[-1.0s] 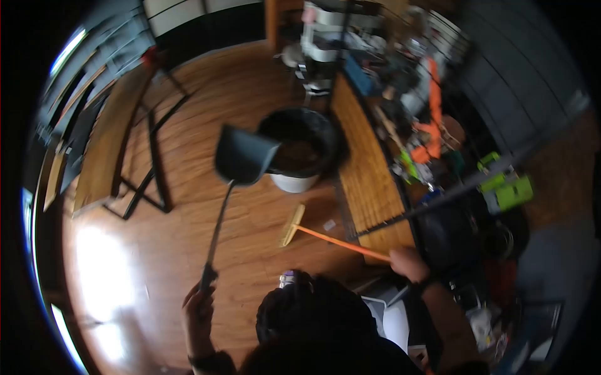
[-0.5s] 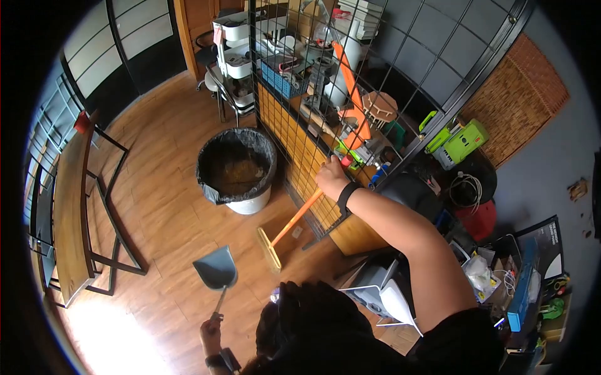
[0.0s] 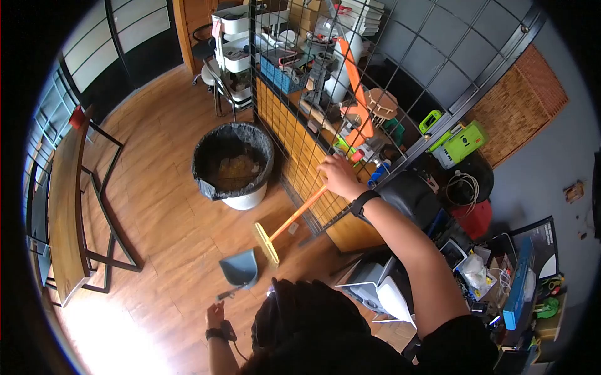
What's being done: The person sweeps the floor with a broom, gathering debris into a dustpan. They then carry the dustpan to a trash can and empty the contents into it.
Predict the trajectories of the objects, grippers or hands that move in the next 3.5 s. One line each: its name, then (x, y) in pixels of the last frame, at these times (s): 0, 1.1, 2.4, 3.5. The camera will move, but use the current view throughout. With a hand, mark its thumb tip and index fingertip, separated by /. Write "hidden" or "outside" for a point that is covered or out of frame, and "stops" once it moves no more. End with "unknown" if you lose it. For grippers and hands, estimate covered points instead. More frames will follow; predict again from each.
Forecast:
orange-handled yellow broom: (291, 219) (299, 208) stops
left hand: (214, 303)/(220, 300) (333, 263)/(325, 251) (341, 268)/(332, 256) (270, 275)/(267, 272)
right hand: (325, 176)/(323, 171) (300, 221)/(301, 223) (308, 246)/(309, 243) (271, 262)/(276, 259)

